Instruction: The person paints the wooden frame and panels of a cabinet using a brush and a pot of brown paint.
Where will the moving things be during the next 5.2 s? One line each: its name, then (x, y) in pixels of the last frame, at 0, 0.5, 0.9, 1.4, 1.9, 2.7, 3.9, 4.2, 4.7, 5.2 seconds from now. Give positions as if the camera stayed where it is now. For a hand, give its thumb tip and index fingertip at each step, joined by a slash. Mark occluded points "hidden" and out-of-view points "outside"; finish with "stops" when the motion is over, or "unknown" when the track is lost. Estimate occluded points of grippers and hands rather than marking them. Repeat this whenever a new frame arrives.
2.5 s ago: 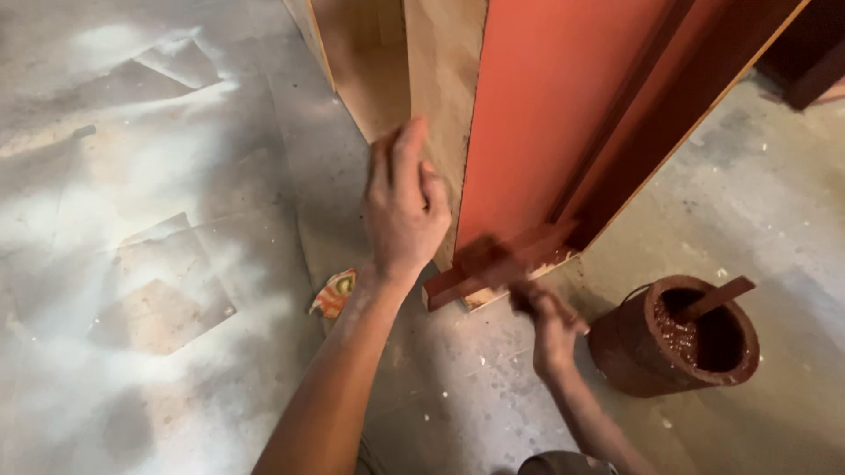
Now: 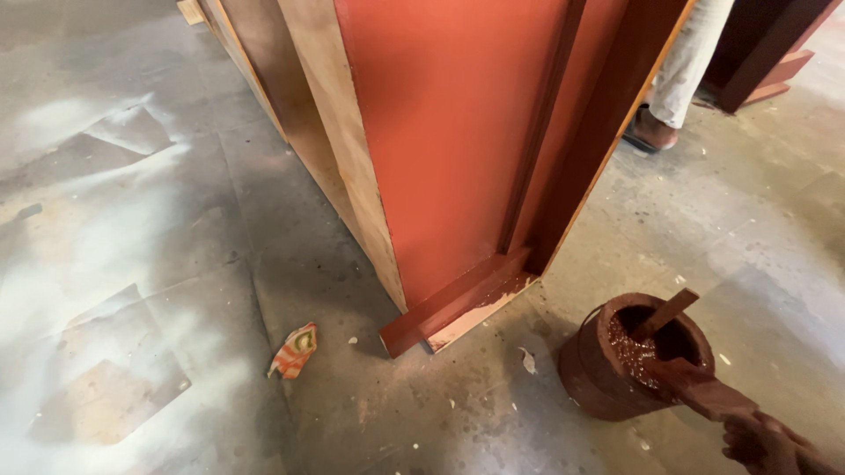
wide paintbrush: (713, 396) (742, 367) outside outside outside (706, 77) outside (647, 177) (789, 49) (625, 230)
right hand: (766, 403)/(760, 402) (754, 318)/(734, 307) outside outside outside (724, 95)/(710, 97) (797, 22)/(797, 11) (671, 178)/(673, 175) (783, 61)/(800, 60) (630, 239)/(631, 234)

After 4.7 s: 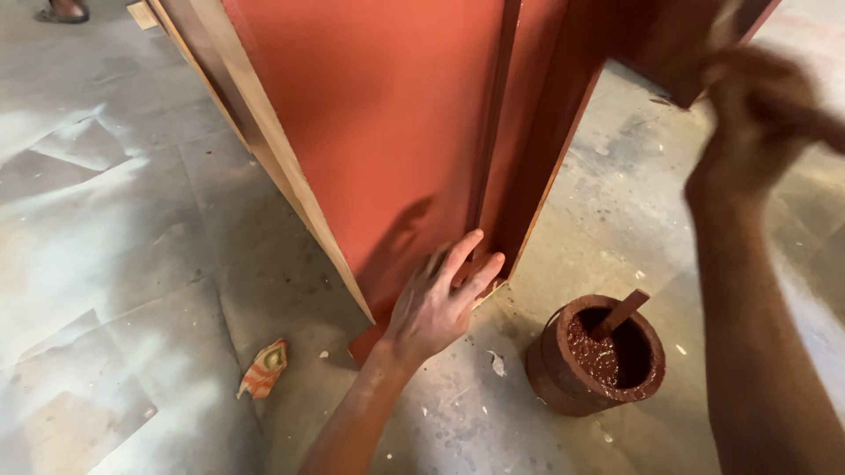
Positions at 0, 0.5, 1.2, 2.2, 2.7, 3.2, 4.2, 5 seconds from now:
wide paintbrush: (720, 73) (585, 240) (595, 235) (600, 186) (657, 344) (708, 409) (645, 413) (627, 234)
pot of brown paint: (594, 356) (594, 356) (594, 356) (594, 356) (594, 356) (602, 341) (612, 346) (612, 346)
left hand: (470, 287)/(498, 254) (470, 285)/(498, 251) (469, 286)/(499, 254) (463, 285)/(501, 253) (513, 348)/(512, 296) (608, 397)/(553, 330) (501, 334)/(515, 314) (479, 317)/(508, 299)
right hand: (714, 83)/(730, 83) (590, 248)/(591, 243) (599, 245)/(601, 242) (601, 206)/(614, 218) (660, 334)/(660, 337) (731, 403)/(733, 407) (687, 471)/(675, 453) (638, 244)/(619, 224)

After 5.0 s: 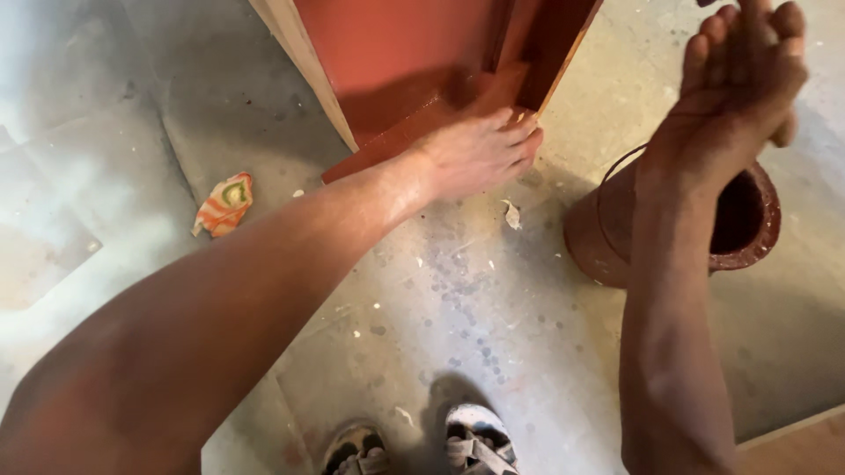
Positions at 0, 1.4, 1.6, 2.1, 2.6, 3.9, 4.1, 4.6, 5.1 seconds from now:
wide paintbrush: (759, 33) hidden (616, 76) (566, 145) (554, 146) (580, 132) (565, 119) (579, 94) (621, 58)
left hand: (493, 168)/(535, 147) (436, 192)/(479, 192) (433, 193)/(472, 191) (433, 197)/(468, 196) (422, 196)/(459, 197) (431, 185)/(489, 205) (444, 185)/(495, 202) (425, 163)/(480, 176) (417, 177)/(469, 189)
right hand: (774, 50)/(749, 17) (793, 31)/outside (641, 124)/(628, 103) (586, 175)/(584, 163) (578, 170)/(578, 159) (585, 156)/(591, 145) (589, 140)/(591, 127) (609, 110)/(598, 98) (649, 87)/(634, 81)

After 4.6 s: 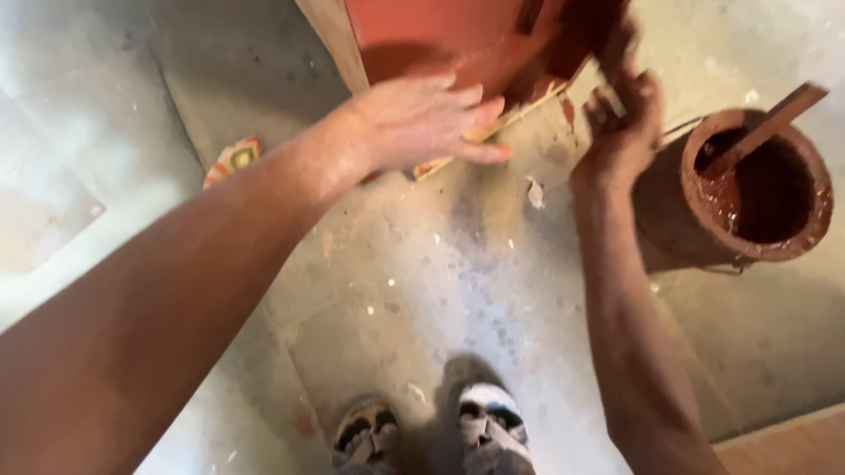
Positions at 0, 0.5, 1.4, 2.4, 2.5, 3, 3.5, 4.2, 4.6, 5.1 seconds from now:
wide paintbrush: (621, 59) (681, 17) (581, 94) (533, 117) (486, 143) (560, 123) (466, 190) (481, 151) (522, 88) (403, 194)
left hand: (446, 131)/(507, 149) (438, 147)/(495, 163) (364, 156)/(433, 161) (346, 166)/(416, 164) (336, 172)/(408, 164) (346, 164)/(404, 167) (347, 167)/(402, 168) (333, 154)/(396, 162) (333, 151)/(402, 150) (323, 137)/(383, 138)
right hand: (654, 79)/(640, 66) (711, 54)/(691, 47) (601, 130)/(580, 119) (566, 143)/(540, 127) (536, 177)/(510, 169) (593, 159)/(577, 150) (525, 213)/(499, 213) (530, 168)/(506, 155) (551, 95)/(541, 85) (439, 204)/(428, 192)

